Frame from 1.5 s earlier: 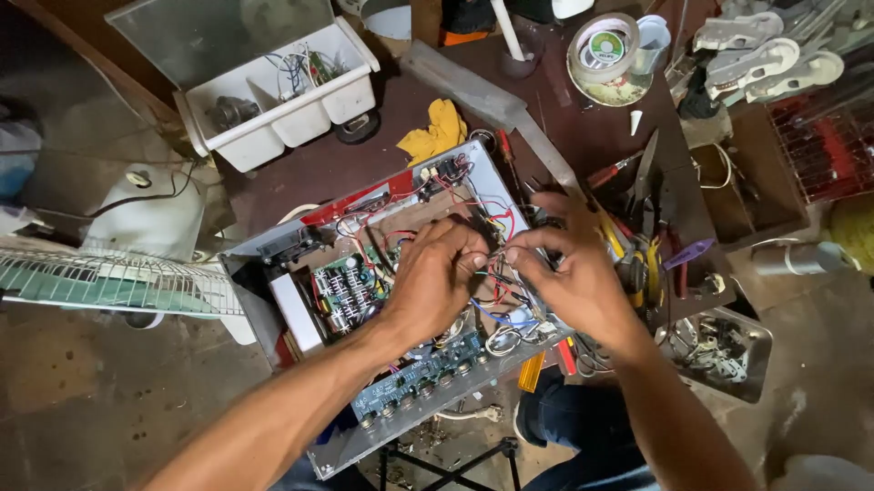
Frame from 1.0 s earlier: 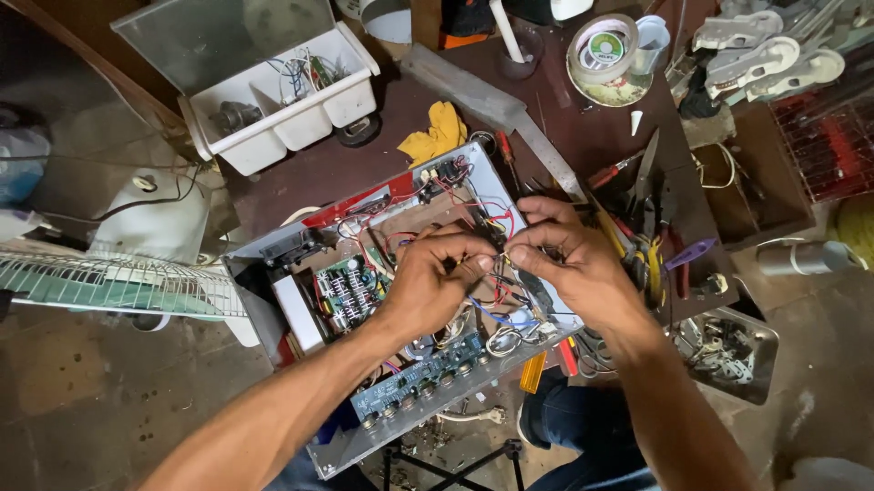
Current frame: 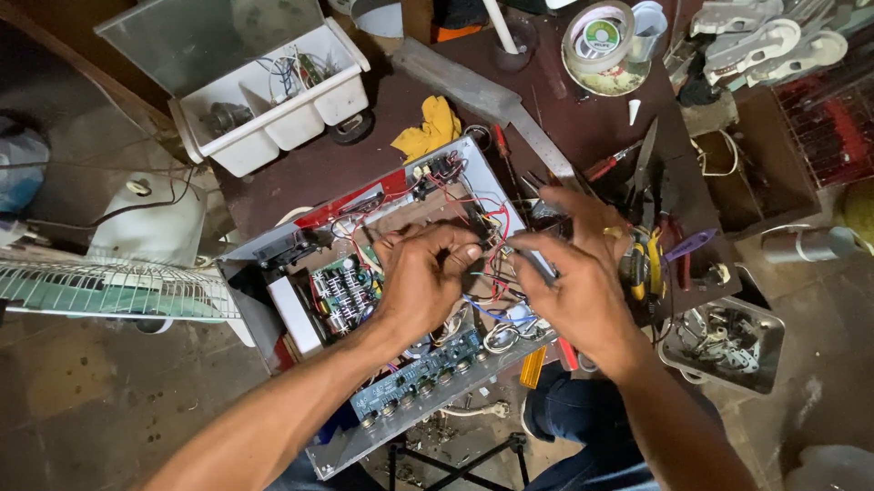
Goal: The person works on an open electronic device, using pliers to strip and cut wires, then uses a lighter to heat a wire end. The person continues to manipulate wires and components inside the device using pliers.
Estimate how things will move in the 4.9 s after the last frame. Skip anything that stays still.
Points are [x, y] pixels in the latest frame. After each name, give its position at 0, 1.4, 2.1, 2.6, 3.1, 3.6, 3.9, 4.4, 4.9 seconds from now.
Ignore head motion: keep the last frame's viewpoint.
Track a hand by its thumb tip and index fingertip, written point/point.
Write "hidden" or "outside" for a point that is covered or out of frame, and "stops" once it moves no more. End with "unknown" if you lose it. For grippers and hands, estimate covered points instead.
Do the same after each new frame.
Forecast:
bunch of thin wires: [492, 250] [488, 245] [504, 262] [500, 274] [500, 267] [496, 251] [492, 248] stops
left hand: [479, 252]/[478, 250] [475, 246]/[473, 258] [487, 268]/[490, 274] [492, 274]/[493, 278] [492, 264]/[495, 268] [490, 251]/[496, 255] [489, 249]/[493, 238] [486, 241]/[490, 233] [484, 243]/[490, 239]
right hand: [518, 256]/[513, 245] [510, 251]/[500, 248] [537, 288]/[514, 252] [528, 286]/[512, 281] [522, 270]/[515, 258] [518, 259]/[507, 246] [504, 249]/[497, 247] [506, 249]/[501, 237] [501, 248]/[505, 237]

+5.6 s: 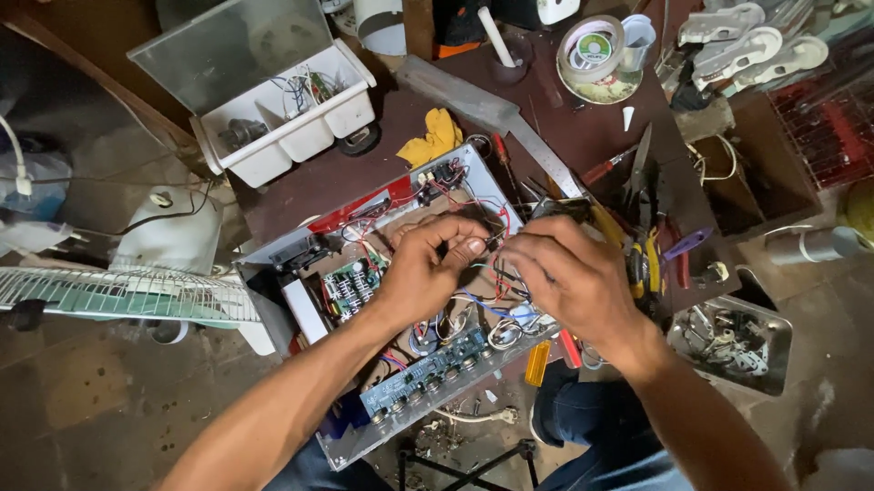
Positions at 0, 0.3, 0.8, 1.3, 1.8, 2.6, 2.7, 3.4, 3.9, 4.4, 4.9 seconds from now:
left hand: [485, 246]/[492, 244] [490, 244]/[494, 240] [481, 243]/[482, 242] [477, 255]/[486, 249] [479, 254]/[486, 249] [466, 266]/[472, 241] [466, 262]/[470, 239] [465, 253]/[476, 240] [476, 242]/[490, 234] [472, 240]/[485, 244] [482, 244]/[490, 245]
right hand: [513, 252]/[505, 246] [501, 247]/[495, 237] [499, 251]/[497, 246] [532, 242]/[513, 232] [512, 247]/[510, 258] [541, 252]/[545, 236] [537, 252]/[541, 239] [528, 260]/[523, 256] [530, 271]/[514, 252] [510, 256]/[503, 247] [504, 260]/[501, 247]

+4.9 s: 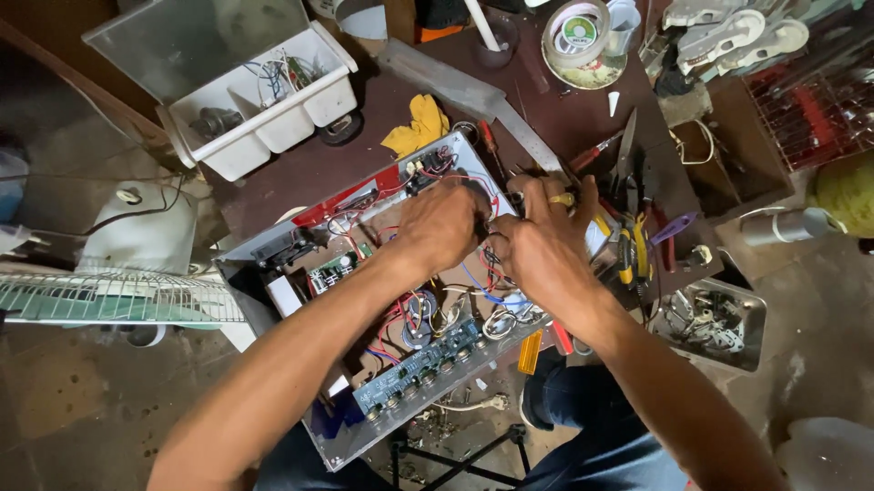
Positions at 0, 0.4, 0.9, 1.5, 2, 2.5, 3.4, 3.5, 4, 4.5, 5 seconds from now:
right hand: [497, 248]/[494, 235] [494, 244]/[495, 230] [495, 246]/[499, 238] [495, 234]/[497, 236] [497, 246]/[496, 235] [499, 235]/[500, 221] [494, 234]/[498, 229] [493, 230]/[501, 229] [500, 213]/[506, 220] [497, 218]/[501, 221] [488, 225]/[492, 229]

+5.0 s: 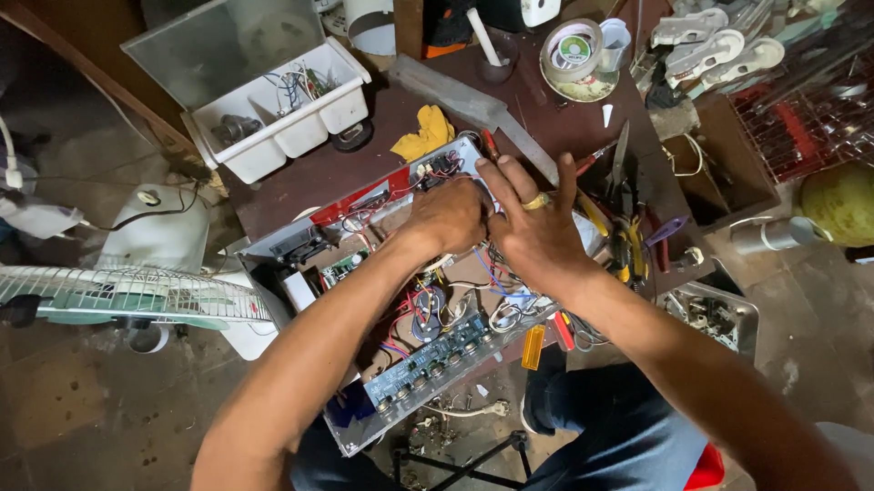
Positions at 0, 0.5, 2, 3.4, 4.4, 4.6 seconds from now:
yellow-handled pliers: [595, 215] [595, 215] [596, 204] [528, 209] [538, 200] [534, 197]
right hand: [497, 222]/[500, 226] [499, 226]/[506, 226] [585, 199]/[585, 185] [524, 217]/[510, 197] [541, 199]/[546, 189] [552, 198]/[556, 184]

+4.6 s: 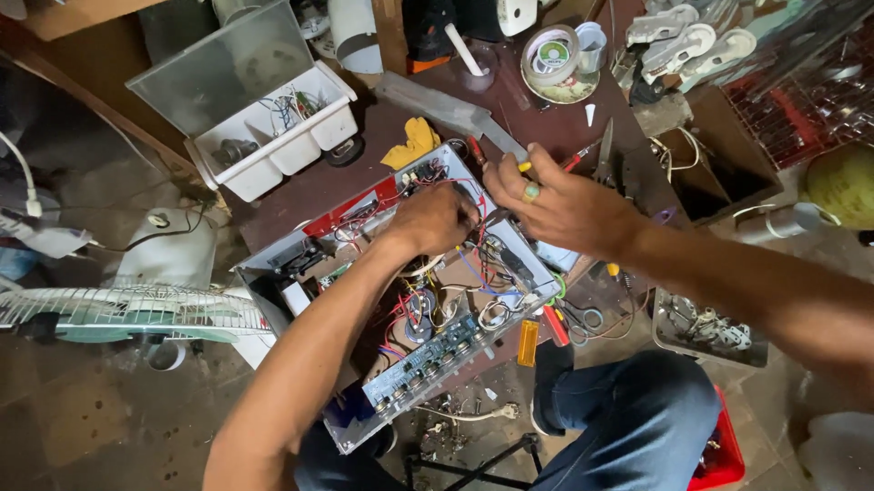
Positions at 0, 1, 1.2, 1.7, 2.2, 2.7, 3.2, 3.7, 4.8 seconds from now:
yellow-handled pliers: [513, 195] [504, 209] [505, 209] [502, 208] [501, 207] [500, 205] [500, 203] [504, 206] [519, 228]
right hand: [530, 195]/[533, 181] [510, 206]/[510, 198] [513, 204]/[515, 196] [526, 189]/[514, 197] [530, 180]/[509, 188] [530, 175]/[498, 183] [528, 169]/[504, 178] [527, 181]/[522, 189] [538, 238]/[562, 236]

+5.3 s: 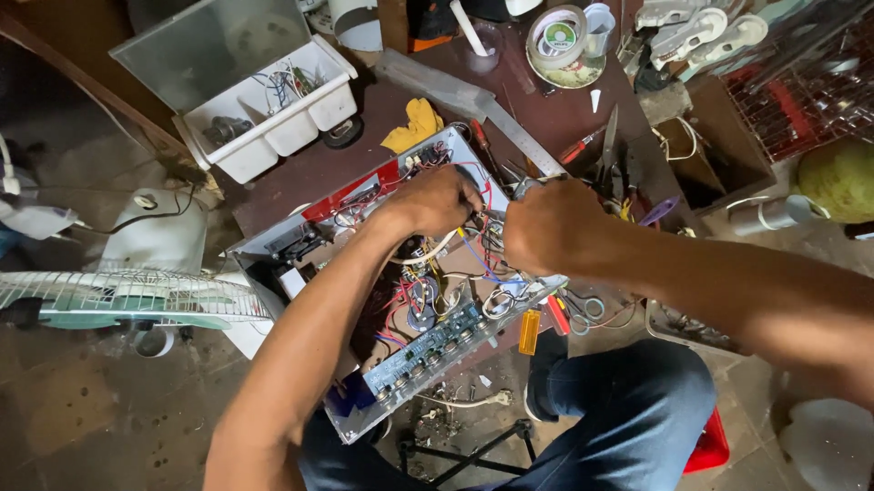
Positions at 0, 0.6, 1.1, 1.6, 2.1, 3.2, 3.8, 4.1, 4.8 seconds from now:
yellow-handled pliers: [519, 222] [514, 231] [516, 235] [514, 240] [531, 198] [515, 197] [518, 207] [518, 225] [517, 235]
right hand: [532, 231]/[542, 241] [522, 257]/[535, 269] [532, 256]/[540, 268] [516, 266]/[503, 276] [559, 194]/[555, 176] [546, 183]/[540, 181] [539, 208]/[553, 208] [534, 232]/[550, 256] [513, 265]/[518, 279]

